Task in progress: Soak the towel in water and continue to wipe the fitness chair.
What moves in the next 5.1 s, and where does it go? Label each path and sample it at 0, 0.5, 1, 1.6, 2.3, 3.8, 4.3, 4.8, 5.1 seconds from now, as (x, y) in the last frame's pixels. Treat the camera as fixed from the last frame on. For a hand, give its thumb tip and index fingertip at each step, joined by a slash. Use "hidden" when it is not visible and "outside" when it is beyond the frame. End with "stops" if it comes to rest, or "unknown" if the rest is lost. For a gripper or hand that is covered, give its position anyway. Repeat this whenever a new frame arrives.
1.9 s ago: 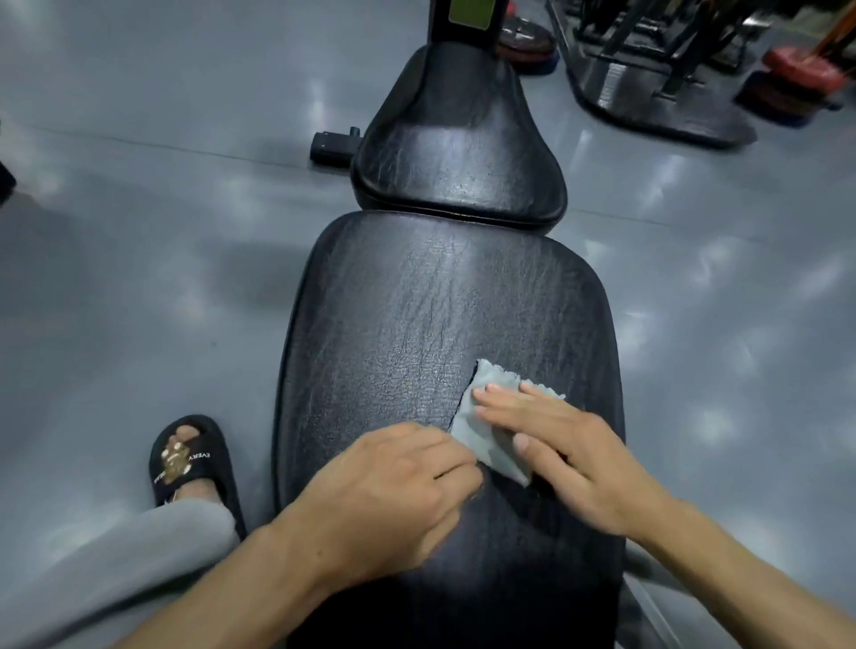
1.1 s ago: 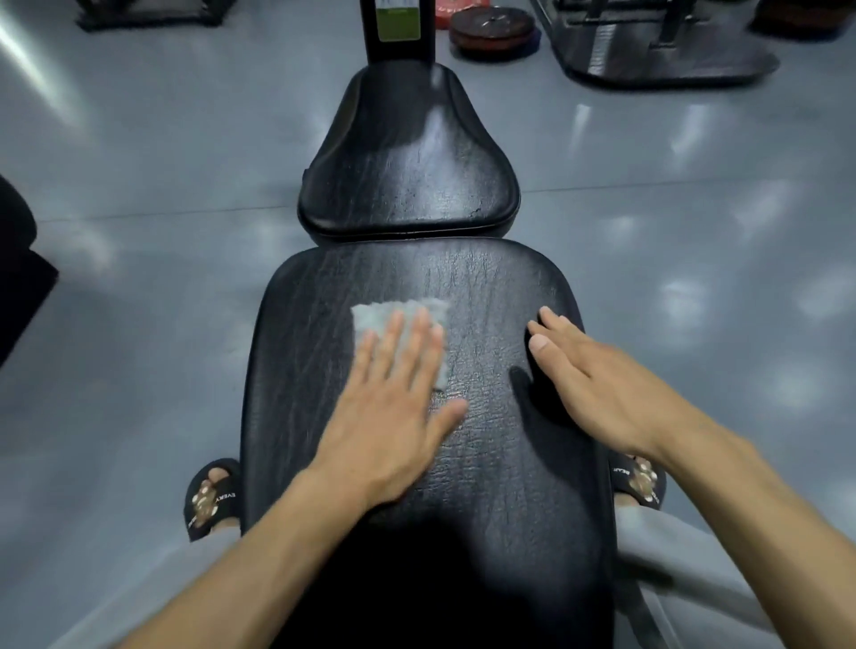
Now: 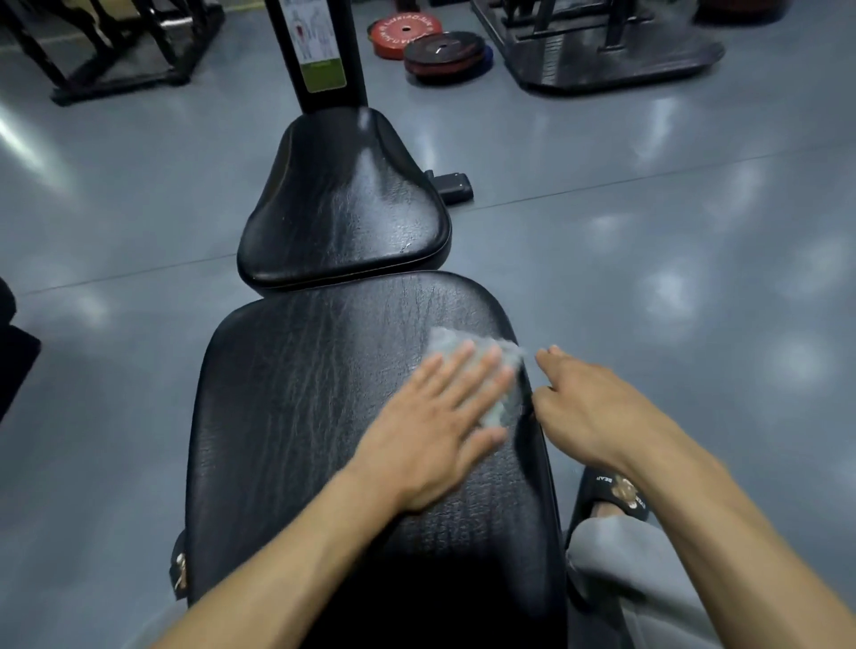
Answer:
small light gray towel: (473, 372) (451, 305) (376, 285) (246, 316) (499, 358) outside (291, 601) (282, 314) (377, 301)
left hand: (498, 430)/(500, 365) (478, 347)/(482, 294) (405, 301)/(399, 273) (260, 317)/(246, 299) (513, 404)/(526, 359) outside/(284, 615) outside/(328, 565) (313, 355)/(314, 298) (388, 358)/(398, 297)
right hand: (544, 387)/(539, 363) (548, 385)/(539, 363) (463, 383)/(459, 334) (449, 377)/(446, 346) (573, 349)/(561, 319) (462, 568)/(433, 488) (455, 570)/(431, 486) (413, 325)/(406, 333) (438, 287)/(429, 297)

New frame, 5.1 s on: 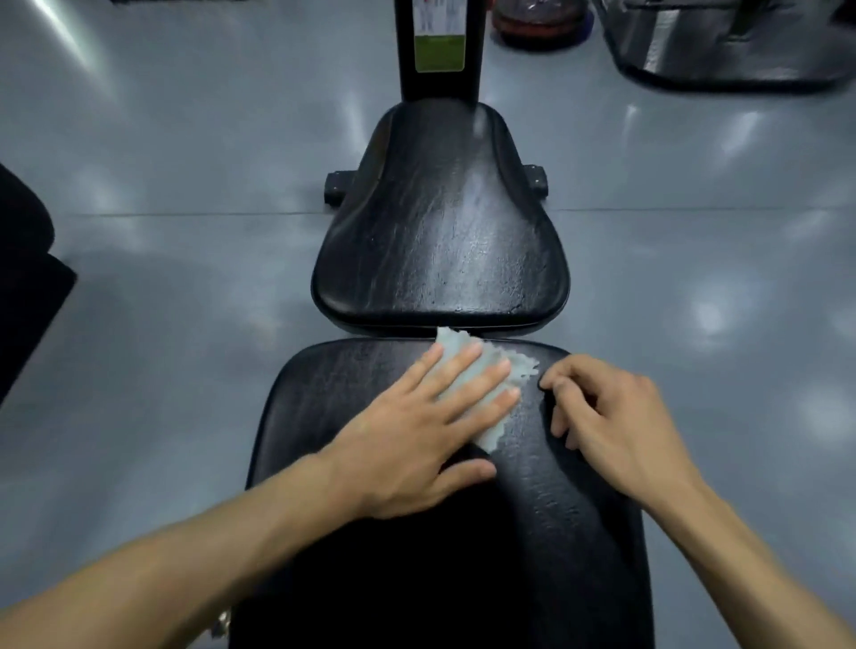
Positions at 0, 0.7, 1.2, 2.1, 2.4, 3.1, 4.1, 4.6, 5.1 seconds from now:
small light gray towel: (481, 383) (509, 490) (522, 410) (519, 275) (523, 263) (513, 239) (490, 287) (487, 292) (437, 300)
left hand: (488, 462)/(507, 383) (494, 510)/(525, 467) (485, 400)/(497, 375) (460, 339)/(472, 335) (456, 342)/(470, 340) (449, 338)/(463, 336) (303, 328)/(322, 321) (283, 336)/(306, 325) (285, 347)/(309, 336)
right hand: (559, 383)/(547, 394) (514, 491)/(538, 427) (548, 392)/(555, 384) (502, 301)/(509, 249) (509, 286)/(535, 236) (501, 256)/(529, 213) (457, 308)/(509, 261) (453, 316)/(512, 267) (398, 337)/(443, 276)

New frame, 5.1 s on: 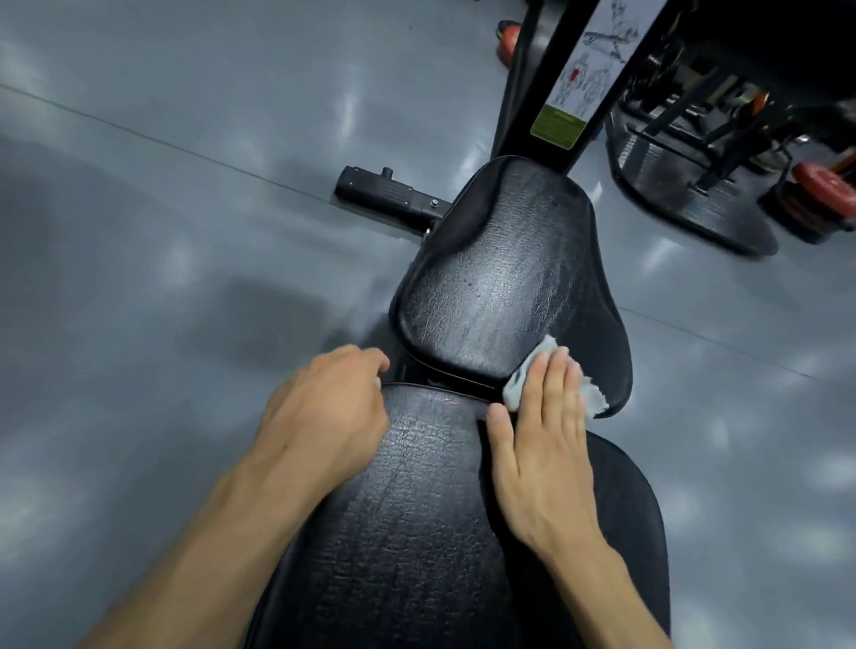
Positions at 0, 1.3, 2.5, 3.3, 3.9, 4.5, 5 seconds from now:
small light gray towel: (548, 377) (383, 304) (466, 180) (464, 172) (439, 223) (407, 287) (500, 328)
left hand: (367, 377)/(385, 368) (322, 329)/(347, 311) (376, 288)/(400, 255) (361, 300)/(384, 281) (351, 296)/(373, 262) (345, 268)/(370, 251) (377, 295)/(408, 284)
right hand: (503, 405)/(550, 352) (364, 368)/(388, 372) (450, 195)/(447, 181) (451, 146)/(466, 185) (390, 232)/(421, 259) (400, 319)/(379, 294) (494, 353)/(489, 299)

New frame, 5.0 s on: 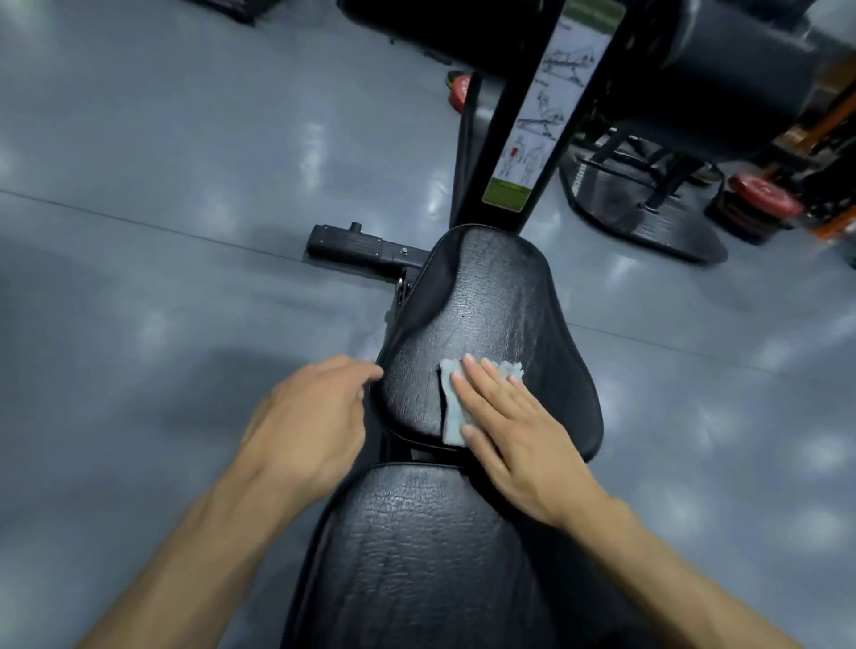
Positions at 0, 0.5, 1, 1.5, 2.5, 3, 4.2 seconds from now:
small light gray towel: (472, 397) (501, 399) (491, 400) (483, 344) (492, 253) (513, 239) (544, 254)
left hand: (353, 385)/(382, 367) (503, 458)/(501, 431) (504, 446)/(499, 402) (516, 403)/(491, 342) (516, 291)/(490, 248) (532, 263)/(519, 229) (557, 268)/(547, 242)
right hand: (469, 423)/(458, 370) (525, 438)/(507, 389) (551, 394)/(537, 373) (569, 375)/(554, 361) (577, 365)/(558, 350) (601, 359)/(582, 344) (600, 359)/(588, 335)

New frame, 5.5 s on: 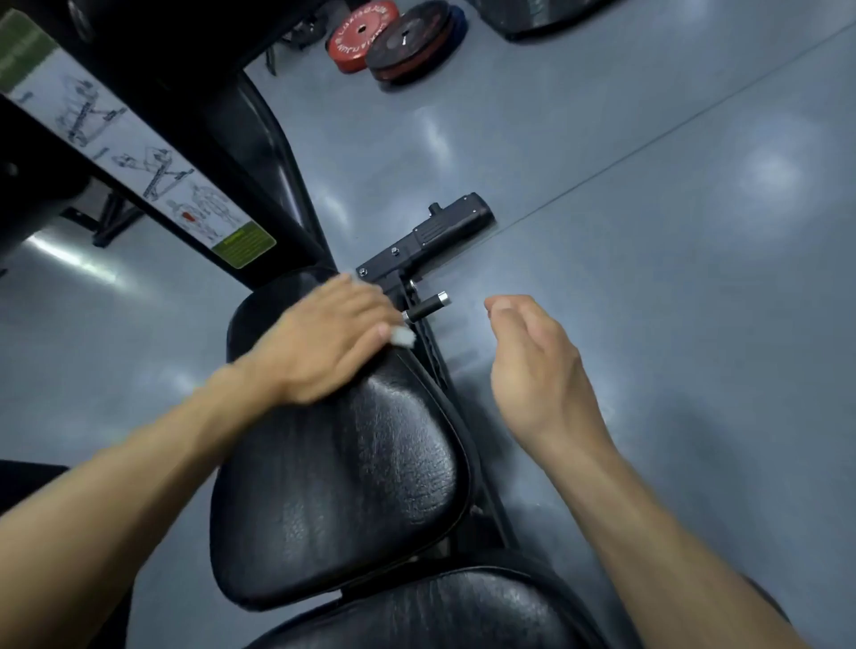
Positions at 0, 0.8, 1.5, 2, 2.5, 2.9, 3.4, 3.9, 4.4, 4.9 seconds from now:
small light gray towel: (399, 332) (456, 394) (494, 483) (480, 479) (426, 517) (260, 611) (260, 624) (323, 601) (368, 573) (402, 573)
left hand: (382, 325)/(395, 325) (446, 394)/(448, 392) (487, 554)/(478, 527) (477, 549)/(483, 517) (419, 594)/(432, 548) (239, 631)/(255, 624) (259, 633)/outside (335, 593)/outside (372, 579)/(374, 614) (386, 596)/(402, 580)
right hand: (506, 306)/(477, 307) (569, 281)/(524, 291) (576, 273)/(533, 296) (552, 286)/(512, 308) (554, 308)/(518, 334) (503, 340)/(478, 368) (415, 378)/(405, 405) (408, 353)/(384, 382) (358, 353)/(338, 384) (380, 357)/(361, 385)

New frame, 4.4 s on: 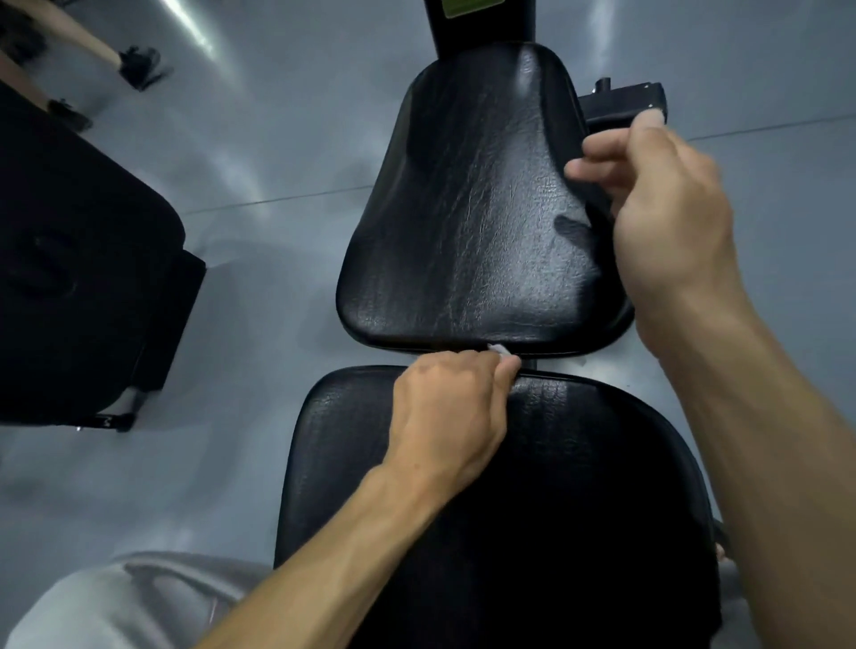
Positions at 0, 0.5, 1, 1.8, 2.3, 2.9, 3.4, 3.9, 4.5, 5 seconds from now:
small light gray towel: (499, 351) (537, 361) (357, 343) (635, 344) (670, 386) (587, 366) (614, 360) (644, 353) (569, 125) (547, 41)
left hand: (507, 354)/(486, 385) (528, 367)/(518, 373) (341, 320)/(345, 331) (624, 295)/(625, 284) (632, 383)/(663, 360) (459, 356)/(472, 348) (454, 352)/(468, 347) (456, 355)/(468, 350) (437, 257)/(454, 216) (443, 128)/(451, 84)
right hand: (649, 114)/(583, 154) (644, 142)/(585, 175) (667, 148)/(602, 176) (644, 337)/(620, 316) (650, 411)/(631, 387) (580, 371)/(591, 382) (552, 379)/(544, 372) (621, 338)/(628, 350) (557, 168)/(575, 118) (547, 56)/(534, 68)

